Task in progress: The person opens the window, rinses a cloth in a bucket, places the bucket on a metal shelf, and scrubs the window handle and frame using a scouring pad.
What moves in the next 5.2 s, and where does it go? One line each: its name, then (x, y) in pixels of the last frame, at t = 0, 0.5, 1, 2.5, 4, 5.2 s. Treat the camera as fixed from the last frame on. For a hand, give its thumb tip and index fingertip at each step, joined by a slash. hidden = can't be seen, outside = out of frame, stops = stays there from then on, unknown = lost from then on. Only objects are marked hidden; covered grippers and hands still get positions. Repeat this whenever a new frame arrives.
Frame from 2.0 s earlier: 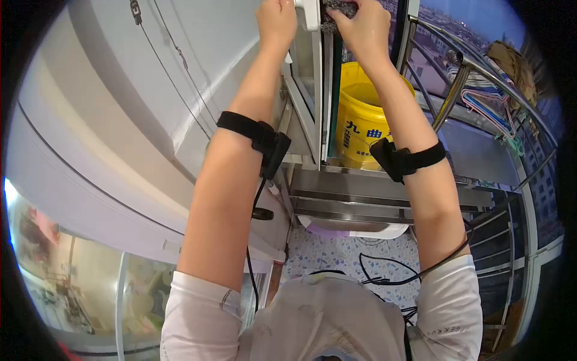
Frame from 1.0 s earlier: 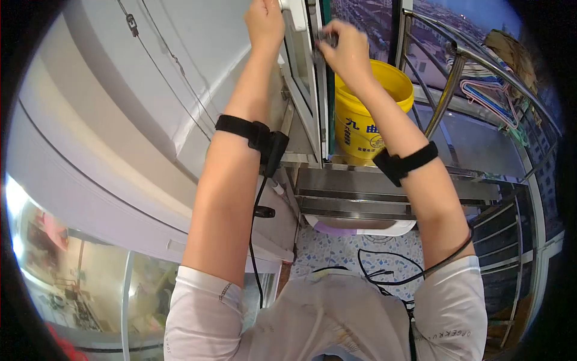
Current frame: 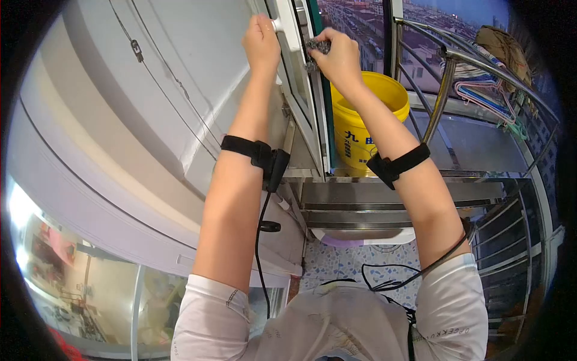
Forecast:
steel wool scouring pad: (317, 49) (313, 32) (328, 39) (301, 2) (314, 18) (327, 93)
right hand: (311, 45)/(319, 36) (305, 26)/(315, 16) (320, 31)/(334, 24) (293, 0)/outside (301, 18)/(315, 8) (320, 88)/(327, 80)

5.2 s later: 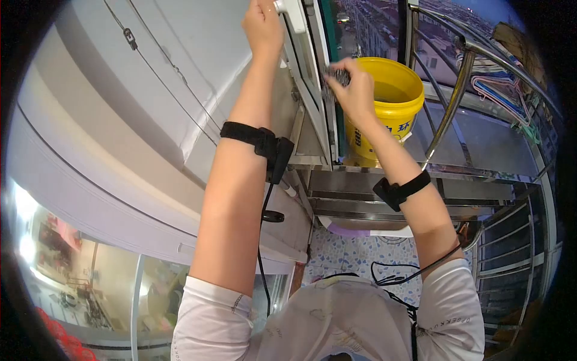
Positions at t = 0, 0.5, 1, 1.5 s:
steel wool scouring pad: (336, 79) (324, 44) (326, 26) (332, 121)
right hand: (330, 73)/(336, 64) (317, 40)/(323, 25) (324, 18)/(331, 11) (331, 115)/(331, 110)

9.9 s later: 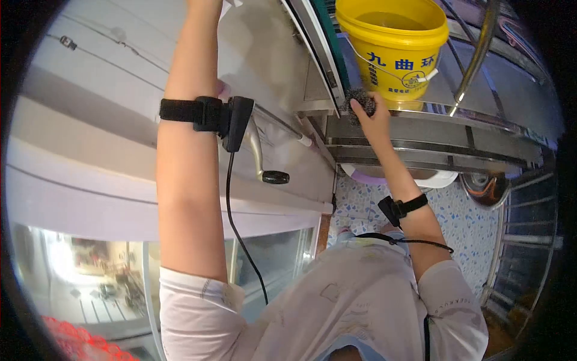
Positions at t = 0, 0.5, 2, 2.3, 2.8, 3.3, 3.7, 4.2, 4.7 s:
steel wool scouring pad: (361, 104) (392, 108) (341, 80) (343, 88) (343, 85) (342, 91) (355, 88) (345, 90) (343, 91)
left hand: outside outside (349, 103)/(322, 90) (335, 102)/(322, 90) (334, 103)/(325, 88) (339, 108)/(328, 90) (350, 103)/(331, 85) (344, 98)/(331, 88) (334, 95)/(328, 86)
right hand: (353, 98)/(365, 91) (389, 104)/(387, 92) (326, 74)/(342, 67) (330, 81)/(342, 79) (331, 83)/(344, 67) (337, 78)/(349, 49) (348, 80)/(356, 65) (341, 81)/(351, 73) (329, 77)/(340, 81)

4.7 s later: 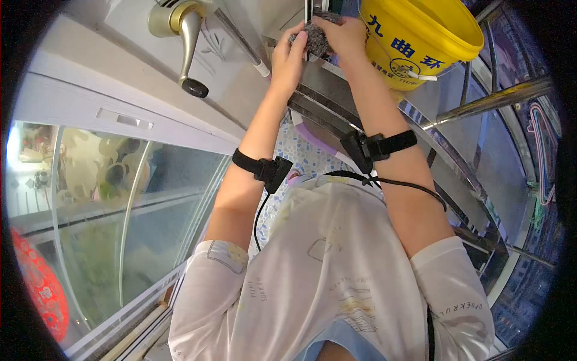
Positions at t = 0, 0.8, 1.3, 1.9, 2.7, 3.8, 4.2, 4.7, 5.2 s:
steel wool scouring pad: (320, 34) (323, 72) (324, 33) (325, 37) (333, 41) (348, 47) (342, 40) (330, 59) (322, 31)
left hand: (304, 32)/(306, 21) (304, 33)/(296, 20) (300, 24)/(301, 11) (297, 34)/(306, 16) (303, 38)/(312, 17) (305, 41)/(310, 19) (306, 42)/(311, 19) (303, 43)/(310, 19) (301, 46)/(308, 25)
right hand: (312, 13)/(324, 25) (328, 53)/(332, 53) (316, 18)/(332, 17) (317, 21)/(346, 13) (328, 26)/(351, 11) (346, 28)/(367, 19) (335, 29)/(354, 25) (326, 50)/(343, 50) (328, 27)/(340, 23)

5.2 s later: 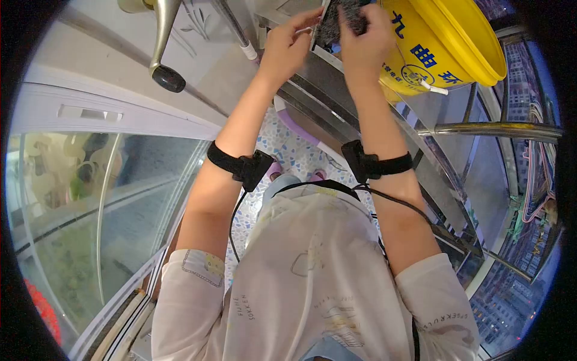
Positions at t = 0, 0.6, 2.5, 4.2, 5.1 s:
steel wool scouring pad: (339, 21) (421, 33) (464, 18) hidden (340, 33)
left hand: (306, 33)/(318, 10) (292, 47)/(301, 13) (306, 51)/(310, 24) (297, 73)/(301, 47) (302, 27)/(319, 15)
right hand: (347, 17)/(364, 15) (426, 20)/(448, 20) (469, 22)/(480, 18) unknown

